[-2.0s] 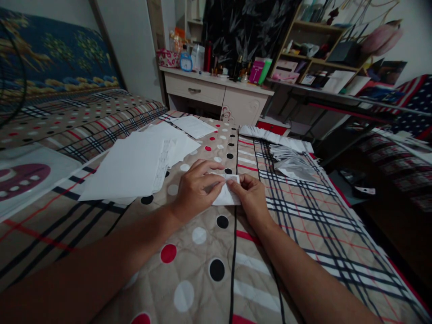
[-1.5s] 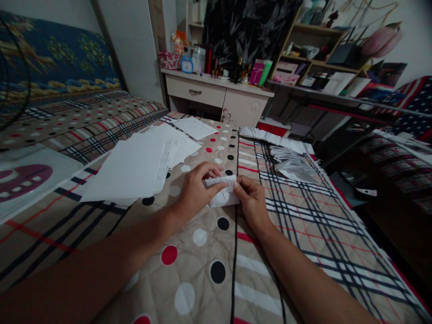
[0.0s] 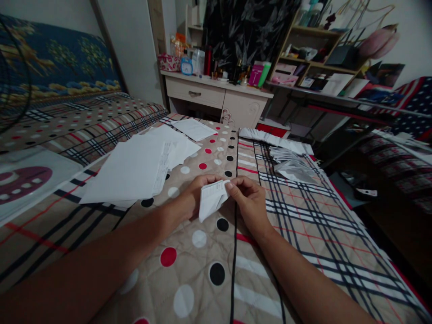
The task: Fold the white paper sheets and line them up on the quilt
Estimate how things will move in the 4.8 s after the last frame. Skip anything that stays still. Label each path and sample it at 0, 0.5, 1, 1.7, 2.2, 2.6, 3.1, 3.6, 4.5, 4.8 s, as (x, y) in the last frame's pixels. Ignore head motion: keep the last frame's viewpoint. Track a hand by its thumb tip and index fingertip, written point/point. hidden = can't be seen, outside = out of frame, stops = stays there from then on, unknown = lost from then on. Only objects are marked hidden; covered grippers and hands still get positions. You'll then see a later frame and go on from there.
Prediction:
small folded white paper: (213, 198) (224, 195) (220, 195) (223, 194) (221, 196) (221, 198) (223, 201) (227, 192) (216, 202) (217, 204)
left hand: (226, 181)/(226, 185) (223, 177)/(226, 177) (220, 186)/(224, 177) (222, 182)/(223, 176) (221, 181)/(223, 181) (224, 184)/(229, 184) (227, 190)/(226, 181) (227, 186)/(229, 180) (203, 175)/(214, 184) (205, 183)/(208, 193)
right hand: (227, 184)/(229, 188) (236, 177)/(238, 185) (230, 183)/(230, 182) (230, 182)/(231, 185) (226, 184)/(230, 188) (230, 185)/(232, 190) (230, 184)/(230, 187) (237, 181)/(237, 182) (237, 218)/(227, 223) (239, 221)/(229, 221)

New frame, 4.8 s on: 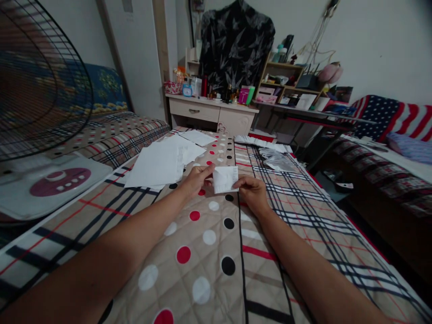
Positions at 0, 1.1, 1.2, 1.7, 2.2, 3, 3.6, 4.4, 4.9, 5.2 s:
small folded white paper: (225, 179) (233, 176) (235, 175) (234, 176) (230, 184) (233, 177) (230, 178) (225, 182) (227, 187) (228, 187)
left hand: (217, 165)/(218, 174) (229, 178)/(223, 186) (233, 181)/(224, 188) (231, 181)/(225, 187) (230, 180)/(227, 177) (236, 189)/(232, 192) (232, 188)/(229, 178) (229, 174)/(226, 179) (230, 178)/(228, 187) (230, 181)/(226, 189)
right hand: (241, 190)/(235, 189) (237, 176)/(235, 171) (229, 180)/(230, 173) (236, 174)/(239, 173) (236, 176)/(232, 177) (238, 174)/(236, 181) (239, 175)/(237, 189) (231, 181)/(233, 196) (232, 180)/(229, 181) (233, 182)/(230, 183)

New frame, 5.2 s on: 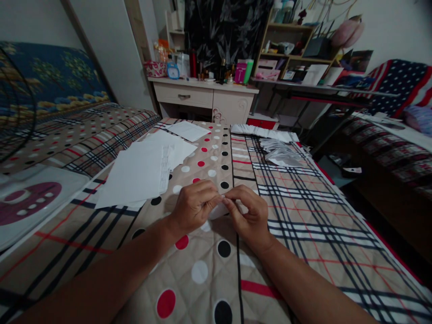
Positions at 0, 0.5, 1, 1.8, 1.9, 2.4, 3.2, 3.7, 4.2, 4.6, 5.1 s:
small folded white paper: (219, 206) (219, 198) (218, 187) (216, 191) stops
left hand: (222, 197)/(218, 206) (223, 194)/(220, 197) (203, 187)/(216, 191) (214, 206)/(215, 204) (221, 209)/(215, 204) (210, 198)/(216, 196) (213, 189)/(211, 183) (212, 188)/(211, 185) (213, 186)/(210, 181) (213, 187)/(210, 183) (212, 189)/(206, 187)
right hand: (226, 199)/(222, 201) (229, 194)/(229, 196) (223, 201)/(220, 207) (227, 199)/(220, 198) (227, 198)/(220, 197) (226, 196)/(222, 196) (225, 187)/(229, 190) stops

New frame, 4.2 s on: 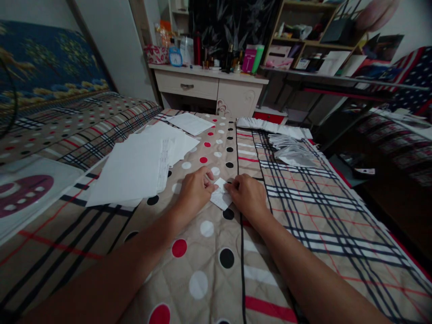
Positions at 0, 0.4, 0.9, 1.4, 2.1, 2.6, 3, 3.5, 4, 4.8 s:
small folded white paper: (221, 193) (222, 194) (220, 194) (224, 191) (222, 189) (224, 189) (226, 184) (218, 199) (211, 204) (224, 183)
left hand: (216, 186)/(213, 179) (215, 187)/(213, 182) (215, 189)/(208, 186) (217, 185)/(214, 186) (222, 187)/(214, 196) (223, 187)/(221, 194) (217, 182)/(212, 193) (219, 184)/(216, 189) (212, 176)/(201, 193) (213, 179)/(218, 178)
right hand: (228, 184)/(233, 189) (228, 185)/(233, 189) (226, 185)/(233, 189) (224, 184)/(231, 175) (224, 183)/(231, 187) (235, 178)/(236, 189) (240, 174)/(240, 188) (227, 183)/(229, 195) (220, 191)/(225, 203) (237, 174)/(236, 169)

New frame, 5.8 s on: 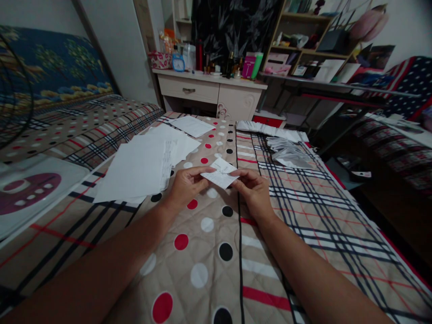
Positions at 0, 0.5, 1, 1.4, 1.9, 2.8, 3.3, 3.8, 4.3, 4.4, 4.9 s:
small folded white paper: (221, 173) (223, 183) (219, 187) (219, 195) (220, 197) (221, 198) (219, 200) (220, 200) (217, 198) (214, 193) (220, 190)
left hand: (215, 180)/(215, 171) (217, 179)/(216, 182) (217, 188)/(216, 179) (209, 188)/(218, 191) (209, 190)/(219, 196) (211, 192)/(220, 198) (219, 204)/(220, 196) (217, 202)/(218, 203) (220, 201)/(217, 200) (220, 202)/(219, 189) (219, 197)/(213, 192)
right hand: (231, 179)/(232, 175) (232, 176)/(232, 180) (225, 187)/(225, 183) (230, 189)/(222, 192) (231, 190)/(222, 195) (233, 193)/(225, 200) (229, 195)/(221, 198) (230, 197)/(221, 206) (225, 201)/(226, 205) (226, 201)/(223, 199) (223, 197)/(226, 192)

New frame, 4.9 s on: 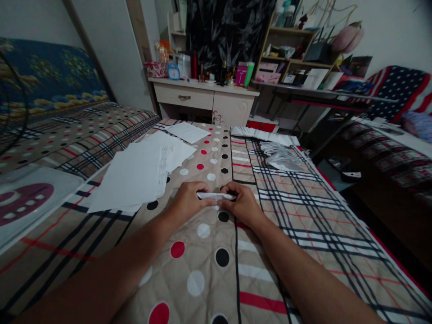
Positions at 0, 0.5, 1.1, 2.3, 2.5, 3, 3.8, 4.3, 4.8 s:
small folded white paper: (216, 195) (218, 191) (218, 192) (220, 198) (225, 195) (224, 188) (217, 181) stops
left hand: (215, 202)/(209, 197) (217, 195)/(211, 197) (211, 187)/(214, 191) (218, 190)/(201, 203) (218, 193)/(213, 200) (210, 182)/(203, 196) (221, 188)/(214, 184) (220, 195)/(216, 195) (220, 192)/(215, 198)
right hand: (219, 202)/(222, 197) (220, 191)/(220, 194) (227, 184)/(229, 197) (227, 185)/(228, 197) (233, 181)/(240, 196) (242, 173)/(239, 192) (221, 187)/(221, 187) (223, 184)/(223, 191) (218, 188)/(223, 195)

